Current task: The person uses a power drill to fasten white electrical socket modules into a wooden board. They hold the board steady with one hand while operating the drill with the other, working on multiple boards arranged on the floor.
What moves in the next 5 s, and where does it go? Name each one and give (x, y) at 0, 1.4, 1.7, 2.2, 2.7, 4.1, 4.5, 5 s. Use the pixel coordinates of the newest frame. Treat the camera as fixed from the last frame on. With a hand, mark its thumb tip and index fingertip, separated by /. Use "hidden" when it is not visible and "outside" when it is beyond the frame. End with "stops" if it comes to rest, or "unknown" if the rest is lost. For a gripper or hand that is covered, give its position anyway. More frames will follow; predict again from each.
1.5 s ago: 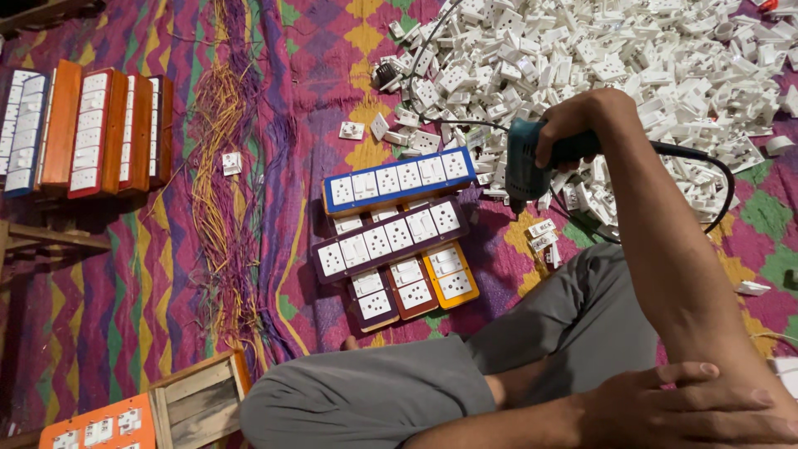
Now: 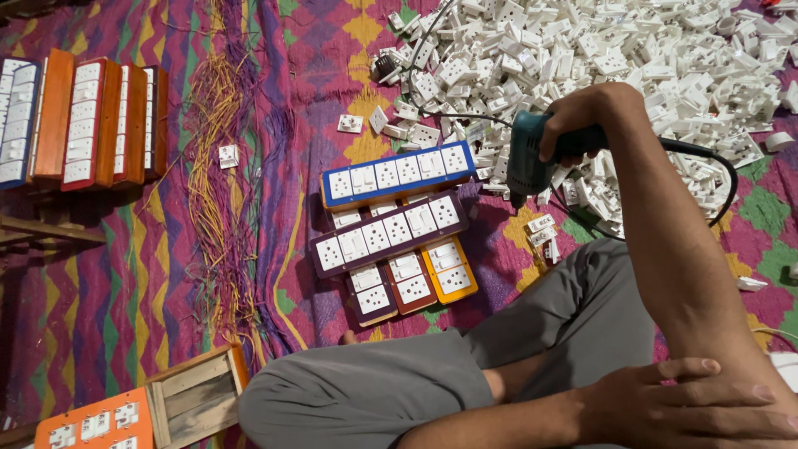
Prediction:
teal power drill: (551, 147) (573, 147) (596, 184) (525, 235) (526, 235) (492, 232) (475, 233) (468, 234)
purple panel with white sockets: (388, 233) (388, 233) (387, 176) (378, 178) (372, 187) (373, 199) (375, 204) (376, 206)
left hand: outside/(777, 435) (518, 239)/(527, 201) (450, 206)/(437, 153) (446, 214)/(435, 164) (438, 208)/(439, 167) (440, 204)/(433, 180) (427, 208)/(418, 188) (414, 198)/(417, 188)
right hand: (548, 158)/(550, 154) (575, 171)/(576, 155) (597, 216)/(604, 190) (537, 281)/(541, 213) (530, 288)/(536, 217) (496, 287)/(499, 225) (483, 287)/(487, 221) (476, 285)/(479, 220)

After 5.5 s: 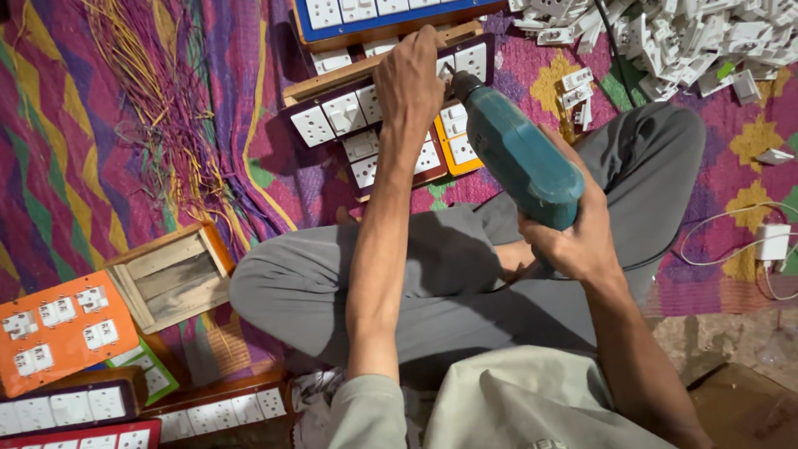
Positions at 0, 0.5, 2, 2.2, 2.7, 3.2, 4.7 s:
teal power drill: (521, 155) (512, 155) (486, 165) (484, 165) (480, 162) (460, 176) (420, 198)
left hand: (426, 60)/(428, 41) (424, 81)/(412, 46) (405, 95)/(395, 65) (404, 93)/(397, 63) (403, 93)/(394, 65) (366, 114)/(361, 73) (341, 124)/(334, 94)
right hand: (526, 222)/(544, 133) (526, 221)/(535, 131) (506, 236)/(505, 141) (504, 235)/(502, 141) (499, 230)/(498, 138) (488, 246)/(477, 154) (446, 252)/(431, 170)

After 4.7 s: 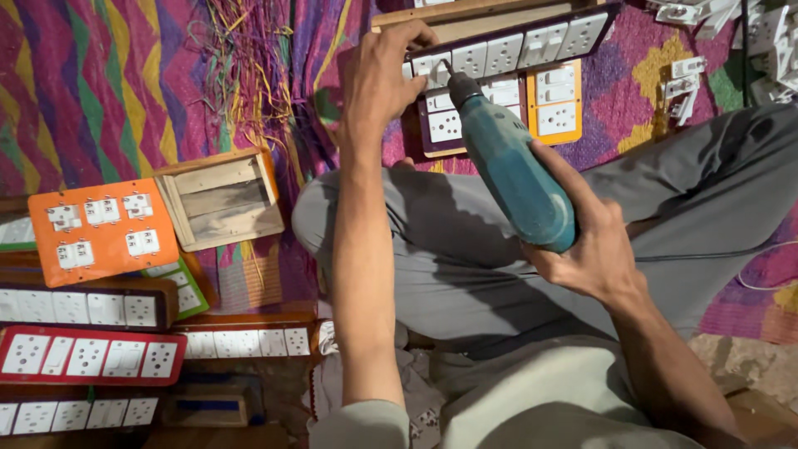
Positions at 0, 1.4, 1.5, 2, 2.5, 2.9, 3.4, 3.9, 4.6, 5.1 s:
teal power drill: (516, 171) (494, 174) (495, 178) (484, 174) (484, 176) (484, 174) (634, 154) (790, 160) outside (740, 126)
purple panel with white sockets: (493, 57) (495, 53) (494, 56) (498, 55) (500, 54) (500, 51) (503, 4) outside outside outside
left hand: (427, 73)/(431, 37) (426, 73)/(413, 41) (419, 74)/(413, 43) (402, 79)/(393, 40) (404, 73)/(397, 38) (400, 72)/(394, 32) outside outside outside outside
right hand: (528, 234)/(539, 143) (516, 241)/(518, 147) (514, 247)/(515, 152) (510, 240)/(503, 148) (510, 239)/(502, 148) (504, 235)/(505, 140) (623, 254)/(671, 133) (746, 284)/outside (773, 263)/outside (703, 243)/(783, 91)

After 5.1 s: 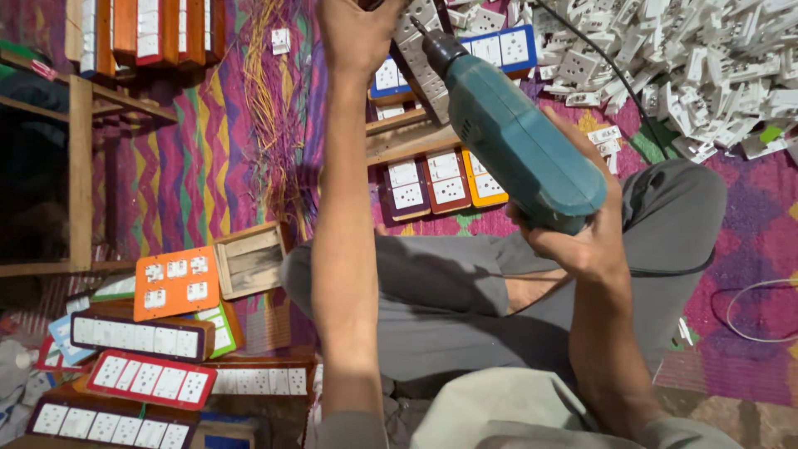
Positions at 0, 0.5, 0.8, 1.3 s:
teal power drill: (521, 140) (491, 138) (494, 140) (504, 138)
purple panel with white sockets: (421, 52) (428, 32) (427, 34) (433, 29)
left hand: outside/(383, 3) (391, 15)/outside stops
right hand: (536, 233)/(547, 114) (512, 224)/(524, 118) (513, 223)/(522, 118) (515, 215)/(527, 115)

